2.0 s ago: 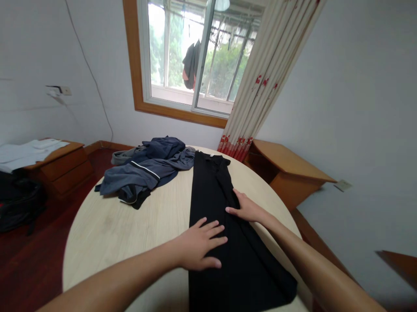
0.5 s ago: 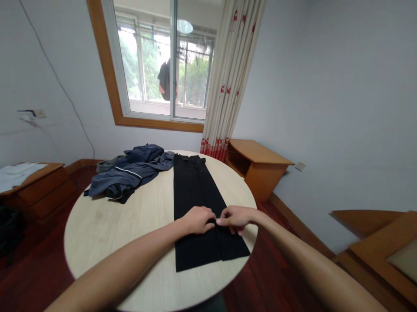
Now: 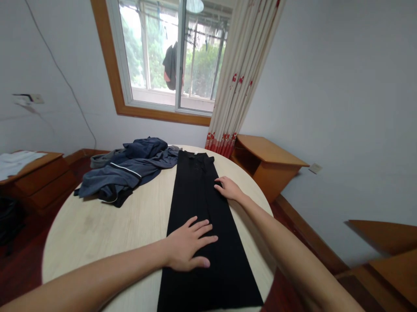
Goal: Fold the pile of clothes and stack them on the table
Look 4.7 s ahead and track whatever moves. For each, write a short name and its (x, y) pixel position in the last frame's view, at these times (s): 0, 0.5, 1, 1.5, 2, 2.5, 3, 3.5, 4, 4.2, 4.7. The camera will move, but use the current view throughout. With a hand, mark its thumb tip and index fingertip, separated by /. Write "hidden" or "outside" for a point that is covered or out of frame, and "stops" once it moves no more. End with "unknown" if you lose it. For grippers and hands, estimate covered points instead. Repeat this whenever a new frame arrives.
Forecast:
black trousers: (197, 204) (196, 198) (194, 192) (194, 188) (193, 185) (193, 185) (193, 185) (198, 189) (200, 192) stops
left hand: (210, 268)/(218, 239) (209, 245)/(214, 234) (212, 245)/(214, 241) (211, 243)/(211, 241) (210, 237)/(209, 240) (197, 221)/(200, 209) (194, 222)/(197, 204) (194, 224)/(196, 205) unknown
right hand: (216, 186)/(215, 182) (213, 168)/(205, 166) (213, 164)/(212, 164) (207, 162)/(207, 162) (207, 160)/(207, 160) (203, 166)/(209, 163) (203, 162)/(210, 156) (209, 159)/(211, 157) (204, 155)/(204, 156) (199, 163)/(204, 158) (198, 161)/(203, 159)

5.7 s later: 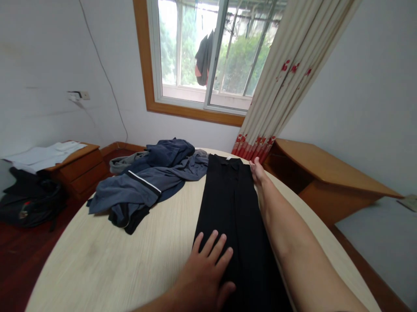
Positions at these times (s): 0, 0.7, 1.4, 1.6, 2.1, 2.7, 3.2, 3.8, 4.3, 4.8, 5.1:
black trousers: (231, 212) (231, 212) (231, 212) (231, 212) (231, 212) (232, 263) (227, 219) (235, 290) (234, 304) (237, 303) (238, 302)
left hand: (236, 290)/(236, 252) outside outside outside outside/(215, 300) outside (209, 206)/(202, 201) outside (215, 242)/(192, 244) (203, 223)/(190, 225) (203, 218)/(192, 217)

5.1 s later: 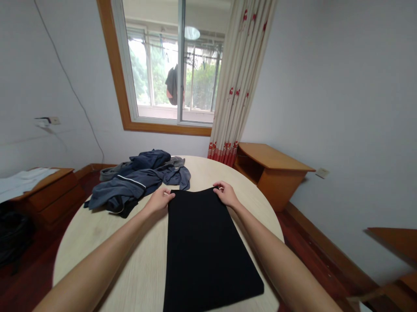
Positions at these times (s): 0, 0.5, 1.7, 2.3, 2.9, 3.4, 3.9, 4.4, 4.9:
black trousers: (205, 241) (205, 244) (202, 241) (197, 215) (196, 221) (196, 223) (198, 233) (196, 230) (196, 227)
left hand: (178, 195)/(171, 197) (189, 224)/(190, 213) (168, 296)/(178, 291) (175, 203)/(169, 196) (167, 234)/(168, 213) (164, 247)/(162, 233) (175, 214)/(161, 224) (173, 209)/(165, 208) (173, 208)/(171, 204)
right hand: (214, 190)/(212, 187) (208, 205)/(210, 193) (252, 264)/(237, 264) (219, 199)/(219, 198) (224, 228)/(224, 214) (231, 234)/(240, 239) (219, 207)/(226, 213) (215, 206)/(217, 203) (217, 204)/(216, 201)

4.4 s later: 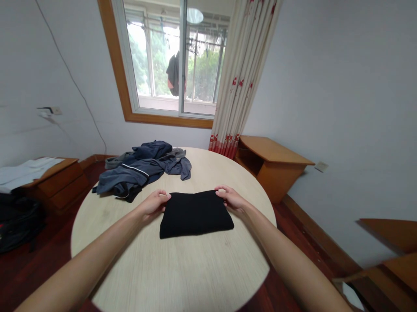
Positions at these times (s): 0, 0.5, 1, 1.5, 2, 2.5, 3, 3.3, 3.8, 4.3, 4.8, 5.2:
black trousers: (196, 213) (196, 211) (195, 208) (195, 209) (195, 209) (198, 209) (199, 190) (219, 182) (237, 167) stops
left hand: (174, 195)/(168, 194) (175, 194)/(173, 191) (175, 195)/(173, 192) (192, 207)/(188, 194) (185, 202)/(181, 190) (186, 221)/(187, 195) (175, 195)/(177, 183) (172, 192)/(173, 187) (172, 193)/(174, 188) (169, 190)/(172, 190) (166, 185)/(173, 191) (147, 170)/(141, 162)
right hand: (214, 193)/(216, 191) (215, 192)/(215, 189) (214, 191)/(213, 190) (201, 199)/(204, 190) (200, 214)/(199, 199) (209, 228)/(209, 201) (195, 210)/(195, 192) (219, 197)/(219, 185) (226, 171)/(233, 166) (198, 181)/(200, 176) (200, 189)/(202, 184) (203, 189)/(202, 184)

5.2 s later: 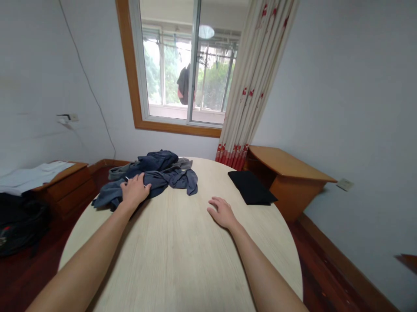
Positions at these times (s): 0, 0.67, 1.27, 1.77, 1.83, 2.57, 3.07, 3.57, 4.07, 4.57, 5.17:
blue-gray polo shirt: (140, 185) (190, 206) (195, 196) (184, 207) (183, 214) (184, 214) (186, 219) (180, 232) (191, 171) (191, 219) (192, 224)
left hand: (150, 184)/(143, 175) (186, 210)/(192, 201) (168, 196)/(169, 193) (131, 178)/(130, 181) (127, 178)/(126, 181) (139, 177)/(137, 185) (152, 182)/(151, 186) (152, 181)/(151, 186) (162, 209)/(167, 209) (179, 202)/(178, 202) (177, 203)/(176, 207)
right hand: (209, 209)/(208, 203) (205, 211)/(201, 199) (229, 197)/(231, 193) (220, 201)/(220, 201) (219, 204)/(218, 204) (217, 200)/(220, 202) (214, 202)/(217, 205) (204, 209)/(206, 210) (226, 169)/(227, 163) (219, 199)/(217, 196) (203, 212)/(200, 212)

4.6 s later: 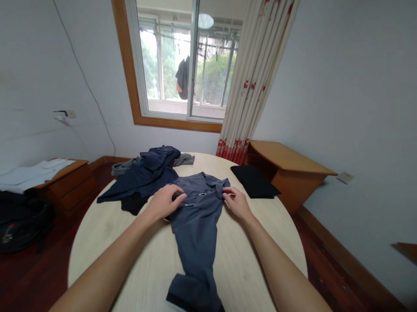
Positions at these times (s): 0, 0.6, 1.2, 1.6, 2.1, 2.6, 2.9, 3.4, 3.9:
blue-gray polo shirt: (197, 212) (198, 217) (192, 257) (191, 259) (190, 263) (189, 263) (203, 236) (201, 238) (190, 223)
left hand: (186, 196)/(184, 196) (184, 197)/(182, 201) (184, 209)/(182, 203) (192, 209)/(192, 206) (191, 219)/(188, 216) (185, 209)/(181, 205) (184, 199)/(181, 196) (164, 228)/(163, 221) (155, 187)/(161, 182)
right hand: (224, 193)/(222, 190) (208, 205)/(206, 206) (189, 248)/(181, 240) (189, 232)/(188, 215) (196, 222)/(202, 223) (199, 234)/(206, 233) (245, 183)/(245, 185) (221, 203)/(221, 198) (232, 207)/(229, 206)

